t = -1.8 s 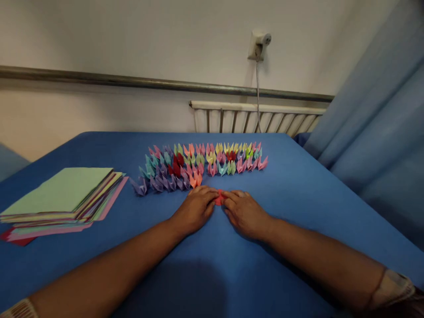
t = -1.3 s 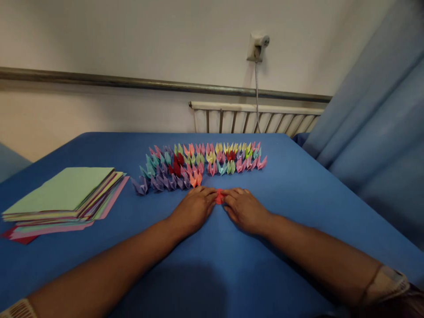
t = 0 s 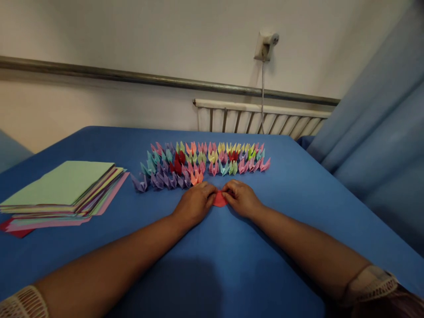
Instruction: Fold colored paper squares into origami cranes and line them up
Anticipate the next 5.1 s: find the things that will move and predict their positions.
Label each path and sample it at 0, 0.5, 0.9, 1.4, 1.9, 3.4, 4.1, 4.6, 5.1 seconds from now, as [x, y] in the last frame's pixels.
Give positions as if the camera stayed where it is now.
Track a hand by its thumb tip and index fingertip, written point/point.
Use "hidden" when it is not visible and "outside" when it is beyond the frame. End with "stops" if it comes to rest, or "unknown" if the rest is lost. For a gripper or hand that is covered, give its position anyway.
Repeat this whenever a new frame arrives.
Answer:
red folded origami paper: [219, 199] [220, 201] [218, 202] [220, 201] [219, 190] [218, 197] stops
left hand: [215, 195]/[218, 196] [216, 198]/[216, 200] [215, 199]/[217, 201] [217, 200]/[222, 191] [214, 194]/[217, 194] [212, 206]/[218, 206] [217, 201]/[219, 192] [216, 201]/[219, 199] [218, 205]/[219, 205]
right hand: [225, 194]/[223, 194] [220, 195]/[224, 191] [222, 198]/[224, 197] [221, 199]/[224, 198] [223, 191]/[222, 193] [221, 203]/[223, 204] [221, 199]/[221, 194] [221, 199]/[219, 198] [222, 200]/[220, 198]

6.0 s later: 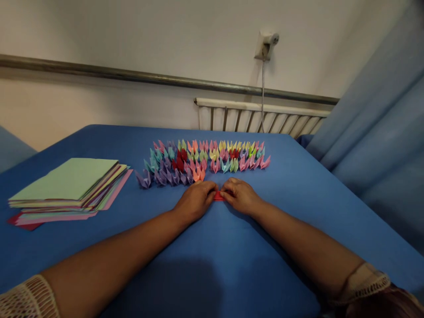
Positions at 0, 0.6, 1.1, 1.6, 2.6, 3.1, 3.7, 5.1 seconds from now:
red folded origami paper: [219, 195] [219, 196] [219, 196] [222, 188] [220, 192] [220, 190] [220, 185] [220, 190]
left hand: [214, 194]/[218, 195] [216, 192]/[219, 192] [218, 194]/[219, 193] [219, 191]/[218, 193] [220, 188]/[217, 189] [218, 188]/[213, 186] [216, 188]/[218, 183] [220, 186]/[214, 180]
right hand: [222, 193]/[223, 196] [222, 193]/[222, 190] [222, 195]/[222, 191] [220, 188]/[224, 181] [219, 187]/[227, 191] [220, 187]/[224, 186] [225, 185]/[223, 184] [222, 184]/[224, 183]

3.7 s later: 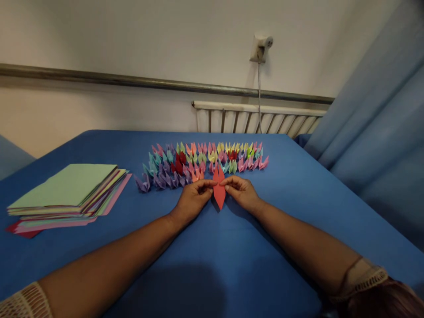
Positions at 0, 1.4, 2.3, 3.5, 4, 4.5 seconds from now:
left hand: [215, 190]/[217, 185] [219, 188]/[213, 182] [222, 196]/[222, 192] [218, 189]/[212, 183] [214, 189]/[214, 188] [218, 189]/[215, 188]

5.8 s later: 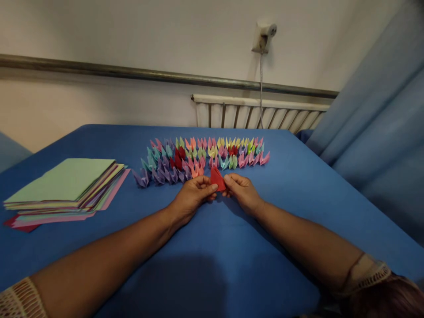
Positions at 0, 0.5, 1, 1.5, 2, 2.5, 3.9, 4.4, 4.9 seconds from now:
right hand: [224, 177]/[223, 188] [222, 181]/[221, 184] [221, 183]/[222, 186] [222, 183]/[223, 185] [217, 187]/[221, 188] [218, 186]/[223, 187] unknown

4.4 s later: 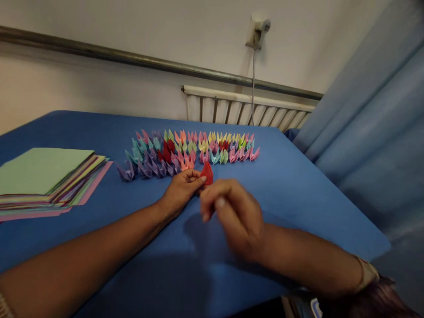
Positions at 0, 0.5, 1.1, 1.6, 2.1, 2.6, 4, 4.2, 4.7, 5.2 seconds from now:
left hand: [210, 180]/[203, 180] [211, 177]/[204, 178] [211, 176]/[204, 177] [211, 175]/[204, 176] [215, 179]/[210, 178] [214, 180]/[209, 179] [214, 180]/[208, 180] [212, 180]/[209, 177] [212, 184]/[212, 182] [213, 183]/[212, 182]
right hand: [218, 204]/[208, 207] [207, 177]/[213, 178] [209, 180]/[214, 175] [212, 177]/[214, 177] [213, 176]/[214, 175] [212, 176]/[213, 173] [212, 175]/[213, 176] [212, 177]/[211, 177] [214, 175]/[212, 177] [212, 179]/[210, 178]

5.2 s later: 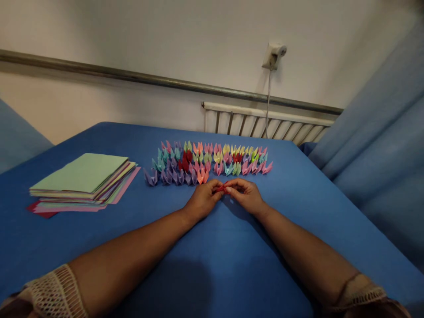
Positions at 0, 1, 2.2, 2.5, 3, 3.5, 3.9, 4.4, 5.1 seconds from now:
red folded origami paper: [221, 188] [229, 198] [225, 189] [225, 190] [224, 193] [224, 192] [223, 189] stops
left hand: [227, 192]/[226, 192] [237, 202]/[233, 201] [229, 188]/[226, 188] stops
right hand: [226, 189]/[225, 188] [232, 181]/[231, 186] [231, 183]/[230, 188] [229, 185]/[231, 187] [232, 190]/[228, 187] stops

